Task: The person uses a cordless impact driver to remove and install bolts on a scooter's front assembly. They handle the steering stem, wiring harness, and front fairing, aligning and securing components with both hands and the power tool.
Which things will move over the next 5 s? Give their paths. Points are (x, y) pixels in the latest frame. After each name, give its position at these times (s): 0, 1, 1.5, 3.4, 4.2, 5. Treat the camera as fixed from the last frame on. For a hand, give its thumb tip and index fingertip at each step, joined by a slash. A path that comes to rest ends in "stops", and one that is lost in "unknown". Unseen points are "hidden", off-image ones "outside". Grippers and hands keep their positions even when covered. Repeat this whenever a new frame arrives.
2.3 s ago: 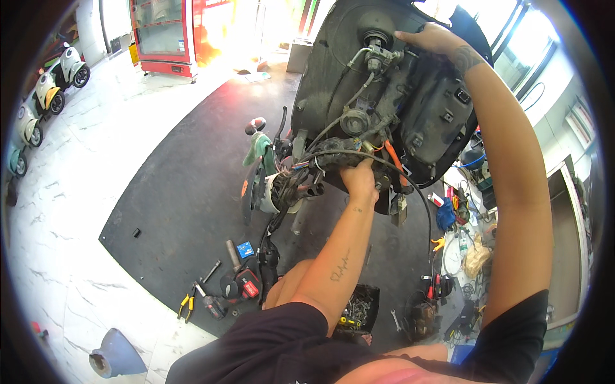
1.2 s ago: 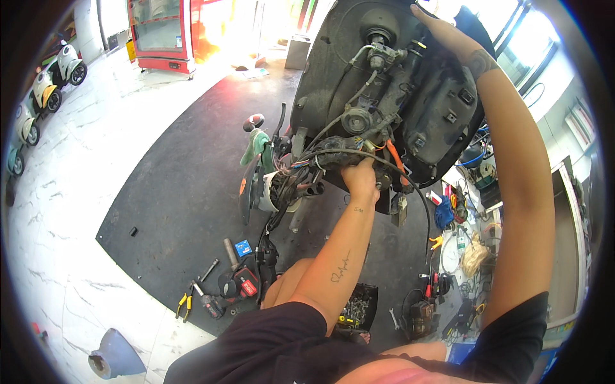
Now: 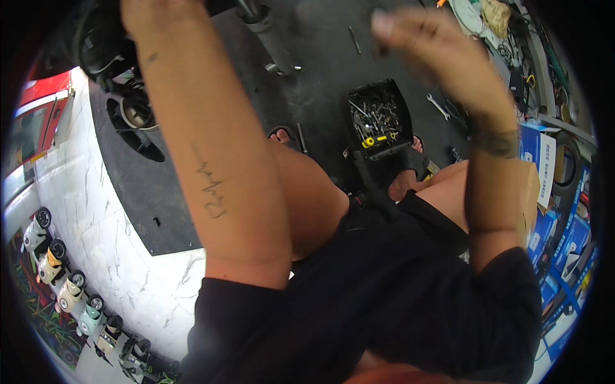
right hand: (384, 23)/(393, 54) (377, 183)/(385, 181) (489, 197)/(488, 199) (434, 175)/(430, 156) (442, 161)/(441, 151) (446, 181)/(449, 174)

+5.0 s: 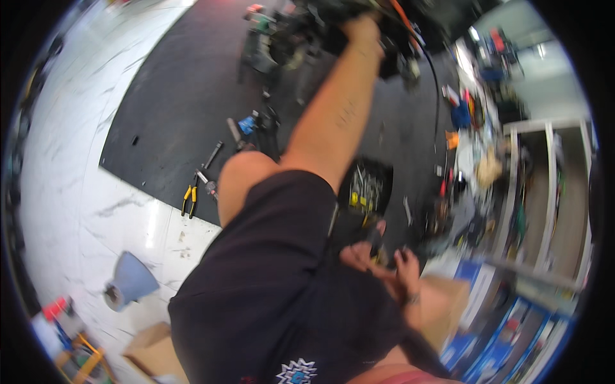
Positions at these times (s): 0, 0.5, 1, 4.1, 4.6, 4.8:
long steel socket tube: (234, 132) (234, 132) (234, 132) (232, 129) (189, 87) outside
left hand: (375, 11)/(360, 9) (364, 9)/(362, 6) (373, 11)/(363, 6) (247, 140)/(239, 140) (202, 90)/(197, 92) outside
right hand: (397, 253)/(399, 251) (387, 263)/(389, 260) (391, 226)/(393, 222) unknown

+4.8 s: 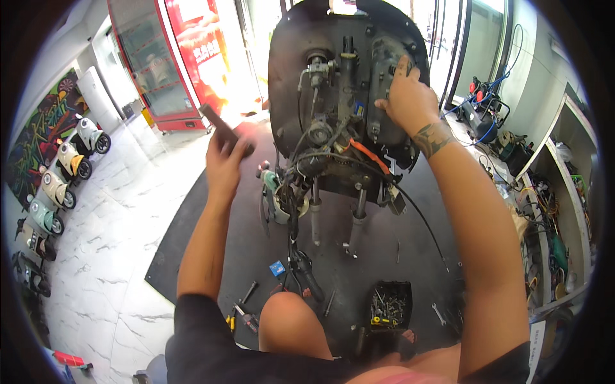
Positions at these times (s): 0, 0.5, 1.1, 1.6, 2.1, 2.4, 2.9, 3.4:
long steel socket tube: (226, 131) (335, 14) (335, 8) (344, 28) (344, 30) (348, 34) (348, 34) hidden
left hand: (244, 143)/(233, 129) (345, 31)/(329, 21) (342, 17)/(335, 19) (352, 39)/(341, 37) (349, 41)/(344, 38) (317, 22)/(330, 31) (246, 141)/(351, 139) (240, 162)/(336, 154)

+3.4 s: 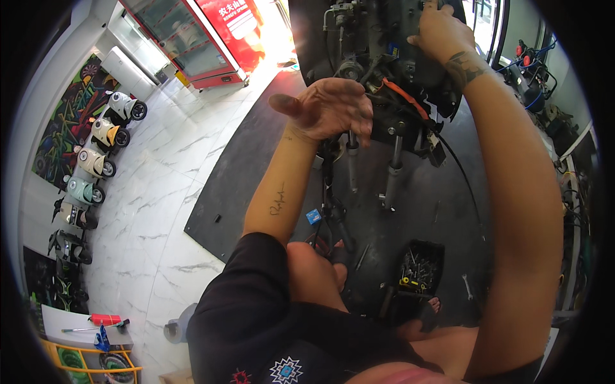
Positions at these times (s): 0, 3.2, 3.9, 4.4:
left hand: (257, 103)/(359, 88) (373, 169)/(364, 180) (377, 161)/(379, 172) (365, 109)/(376, 103)

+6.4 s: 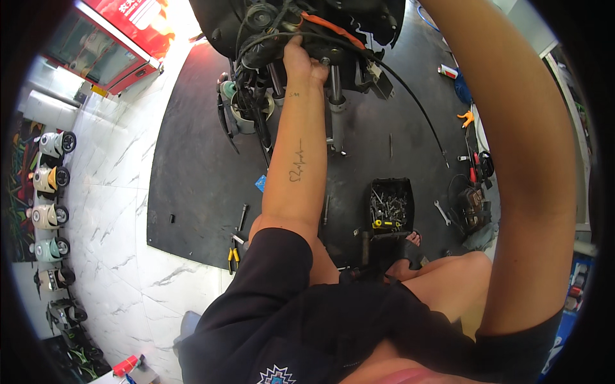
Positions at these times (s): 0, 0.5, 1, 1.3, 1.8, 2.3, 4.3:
left hand: (298, 32)/(309, 22) (284, 22)/(295, 12) (255, 24)/(257, 24) (233, 20)/(242, 20) (245, 28)/(249, 27) (274, 35)/(284, 31) (318, 42)/(312, 40)
right hand: outside (360, 140)/(354, 107) (490, 199)/(493, 202) (437, 279)/(437, 288) (425, 306)/(426, 309) (444, 241)/(448, 242) unknown

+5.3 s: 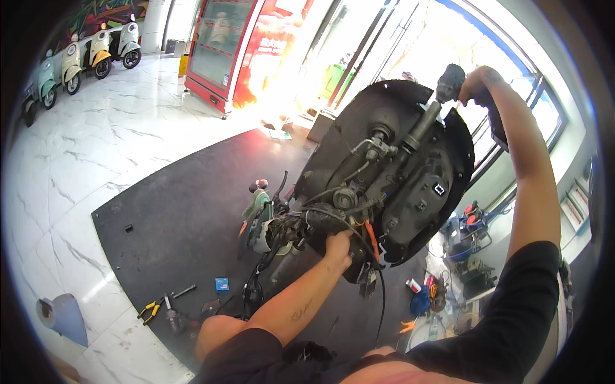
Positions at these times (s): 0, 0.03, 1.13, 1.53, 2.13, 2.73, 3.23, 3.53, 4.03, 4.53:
cordless impact driver: (476, 98) (475, 97) (472, 107) (471, 106) (472, 107) (471, 107) (471, 108) (476, 100) (528, 142) (466, 346)
left hand: (352, 230)/(348, 225) (351, 229)/(347, 225) (349, 228)/(344, 222) (350, 227)/(350, 223) (351, 228)/(347, 223) (351, 226)/(345, 222) (352, 225)/(345, 221) (352, 225)/(345, 220) (349, 225)/(347, 220) (343, 228)/(340, 239)
right hand: (465, 105)/(470, 101) (464, 105)/(469, 102) (459, 112)/(466, 110) (458, 113)/(460, 107) (459, 113)/(460, 107) (459, 112)/(463, 109) (457, 114)/(456, 103) (462, 107)/(463, 82) (522, 124)/(524, 127) (462, 338)/(480, 327)

